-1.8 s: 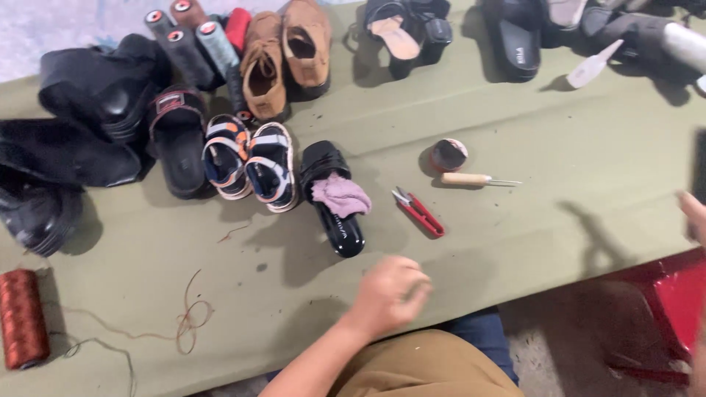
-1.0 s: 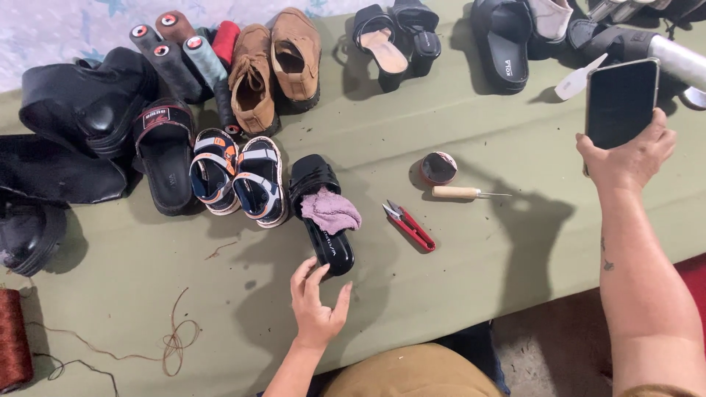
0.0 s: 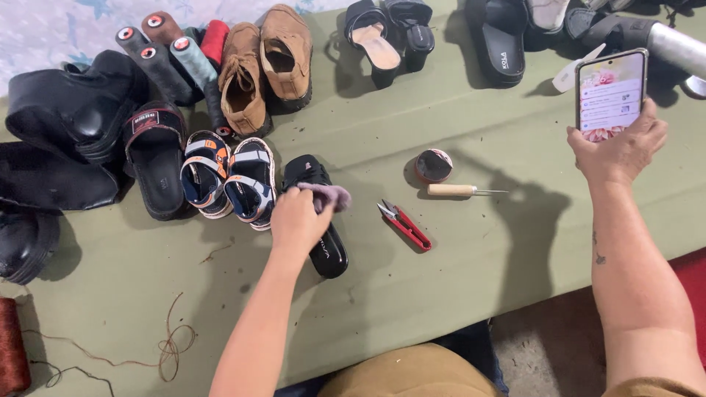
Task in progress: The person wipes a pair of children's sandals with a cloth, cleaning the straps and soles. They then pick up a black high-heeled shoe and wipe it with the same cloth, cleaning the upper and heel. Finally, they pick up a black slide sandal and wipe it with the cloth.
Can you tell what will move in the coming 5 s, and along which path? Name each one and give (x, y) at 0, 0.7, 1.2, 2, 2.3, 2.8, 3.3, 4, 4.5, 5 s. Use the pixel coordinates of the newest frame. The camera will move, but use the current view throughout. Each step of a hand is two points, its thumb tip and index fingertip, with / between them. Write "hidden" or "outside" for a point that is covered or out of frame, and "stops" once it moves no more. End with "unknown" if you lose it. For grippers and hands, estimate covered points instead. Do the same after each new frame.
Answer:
black high-heeled mule sandal: (318, 221) (318, 221) (318, 221) (318, 221) (318, 221) (318, 221) (307, 246) (291, 266) (280, 240) (287, 240)
purple wiping cloth: (329, 196) (321, 196) (332, 227) (319, 213) (324, 227) (321, 210) (312, 254) (296, 242) (306, 270) (300, 259)
smartphone: (610, 99) (605, 98) (603, 96) (616, 186) (611, 189) (607, 187) (607, 187) hidden hidden hidden
left hand: (329, 205)/(309, 208) (317, 217)/(315, 214) (338, 253)/(331, 239) (321, 228)/(332, 230) (334, 241)/(340, 248) (337, 228)/(324, 227) (341, 293)/(288, 266) (355, 303)/(297, 255) (342, 295)/(323, 260) (347, 292)/(321, 265)
right hand: (577, 129)/(644, 97) (573, 128)/(640, 96) (571, 126)/(638, 97) (600, 201)/(622, 187) (592, 203)/(620, 191) (412, 194)/(426, 154) (319, 247)/(312, 234) (301, 238)/(311, 232) (318, 300)/(311, 256) (317, 276)/(297, 238)

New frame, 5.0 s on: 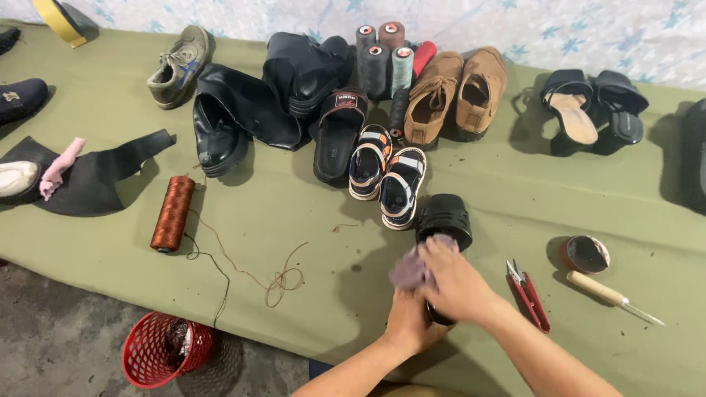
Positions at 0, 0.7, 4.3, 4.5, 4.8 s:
purple wiping cloth: (417, 266) (423, 283) (446, 294) (446, 294) (444, 285)
left hand: (450, 319)/(438, 281) (453, 323)/(436, 287) outside (468, 341)/(460, 308) (451, 330)/(429, 277)
right hand: (425, 289)/(423, 247) (416, 304)/(426, 263) unknown

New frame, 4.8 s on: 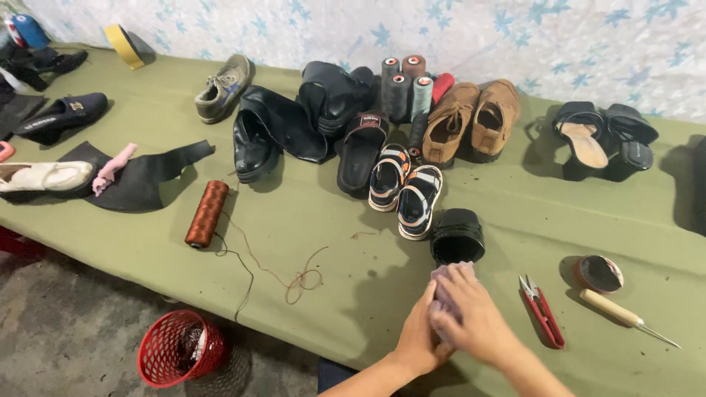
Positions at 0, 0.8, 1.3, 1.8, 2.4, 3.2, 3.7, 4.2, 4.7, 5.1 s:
black high-heeled mule sandal: (456, 254) (449, 274) (445, 250) (449, 259) (449, 263) (452, 267) (417, 254) (434, 266) (438, 275) (440, 268)
purple wiping cloth: (449, 289) (433, 250) (444, 275) (428, 246) (444, 252) (468, 300) (485, 310) (491, 222) (470, 253) (483, 237)
left hand: (457, 338)/(435, 286) (464, 323)/(438, 265) (449, 318)/(440, 283) (464, 318)/(441, 270) (461, 319)/(437, 263) (454, 330)/(433, 265) (403, 280)/(394, 270) (409, 293)/(409, 281) (425, 302)/(414, 282) (427, 301)/(417, 276)
right hand: (438, 319)/(437, 278) (428, 260)/(436, 253) (424, 309)/(424, 270) (414, 260)/(430, 242) (428, 260)/(436, 241) (450, 313)/(453, 285) (473, 302)/(466, 299) (470, 225)/(481, 205) (447, 254)/(450, 248) (466, 231)/(464, 234)

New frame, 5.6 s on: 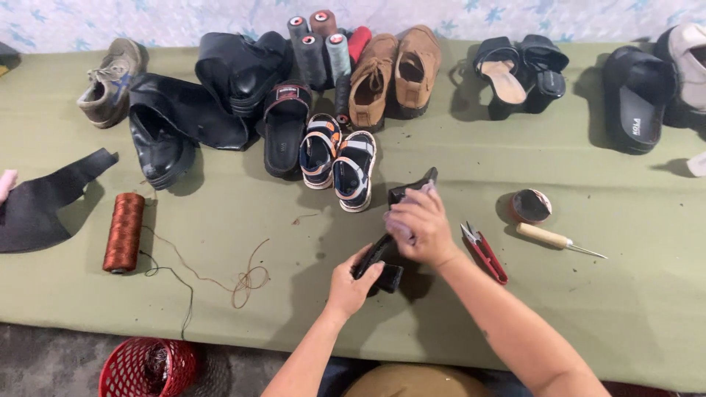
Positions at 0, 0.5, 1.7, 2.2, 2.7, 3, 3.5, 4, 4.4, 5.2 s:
black high-heeled mule sandal: (392, 234) (394, 233) (398, 227) (395, 222) (398, 219) (397, 219) (401, 217) (401, 219) (417, 221) (411, 237)
purple wiping cloth: (402, 224) (408, 207) (417, 182) (407, 197) (424, 169) (412, 174) (426, 164) (413, 178) (438, 187) (388, 239)
left hand: (385, 264)/(376, 249) (386, 267)/(375, 248) (388, 269)/(377, 244) (390, 265)/(378, 242) (393, 259)/(379, 237) (392, 257)/(378, 236) (395, 259)/(381, 234) (398, 264)/(380, 236) (415, 282)/(384, 239) (399, 293)/(391, 264)
right hand: (388, 223)/(390, 216) (399, 207)/(397, 198) (413, 178)/(410, 171) (391, 216)/(392, 203) (423, 158)/(424, 156) (402, 191)/(403, 176) (421, 160)/(421, 159) (406, 199)/(405, 188) (429, 195)/(434, 178) (383, 255)/(382, 233)

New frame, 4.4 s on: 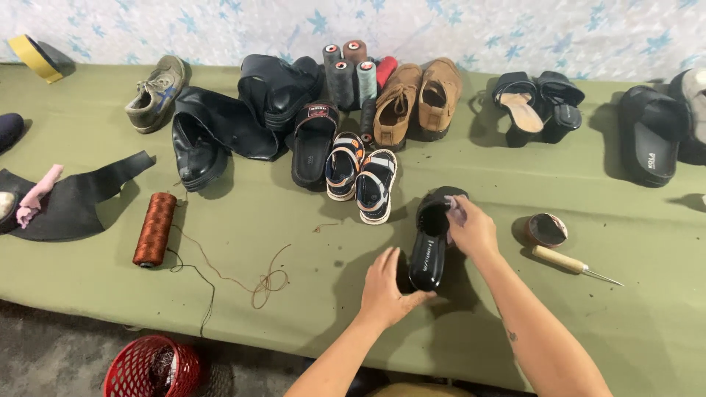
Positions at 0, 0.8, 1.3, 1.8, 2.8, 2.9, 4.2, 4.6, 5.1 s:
black high-heeled mule sandal: (434, 240) (429, 255) (426, 259) (423, 251) (431, 220) (431, 219) (428, 232) (430, 223) (430, 231)
purple wiping cloth: (453, 210) (407, 254) (418, 232) (432, 237) (429, 208) (429, 209) (421, 176) (420, 217) (418, 202)
left hand: (432, 298)/(401, 255) (415, 309)/(408, 280) (414, 303)/(409, 282) (429, 315)/(415, 275) (440, 280)/(415, 234) (440, 279)/(417, 234) (437, 282)/(413, 240) (438, 282)/(418, 239) (439, 281)/(409, 238)
right hand: (445, 217)/(450, 201) (402, 269)/(401, 248) (414, 241)/(426, 238) (426, 243)/(432, 228) (416, 223)/(420, 199) (417, 226)/(420, 203) (414, 175)/(422, 161) (415, 222)/(417, 202) (413, 191)/(436, 161)

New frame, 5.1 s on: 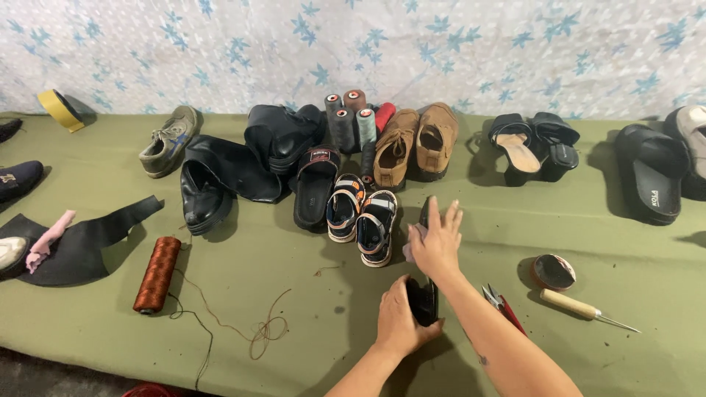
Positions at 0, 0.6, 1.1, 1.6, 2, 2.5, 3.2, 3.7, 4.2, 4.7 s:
black high-heeled mule sandal: (428, 270) (428, 258) (425, 270) (427, 269) (428, 260) stops
purple wiping cloth: (416, 240) (424, 288) (415, 237) (430, 212) (426, 259) (417, 256) (422, 265) (419, 268) (422, 258) (424, 262)
right hand: (410, 229)/(431, 199) (424, 296)/(421, 276) (402, 245)/(405, 215) (413, 217)/(415, 201) (425, 274)/(422, 239) (417, 265)/(425, 232) (416, 271)/(437, 247) (423, 257)/(427, 246) (418, 250)/(437, 242) (420, 256)/(436, 241)

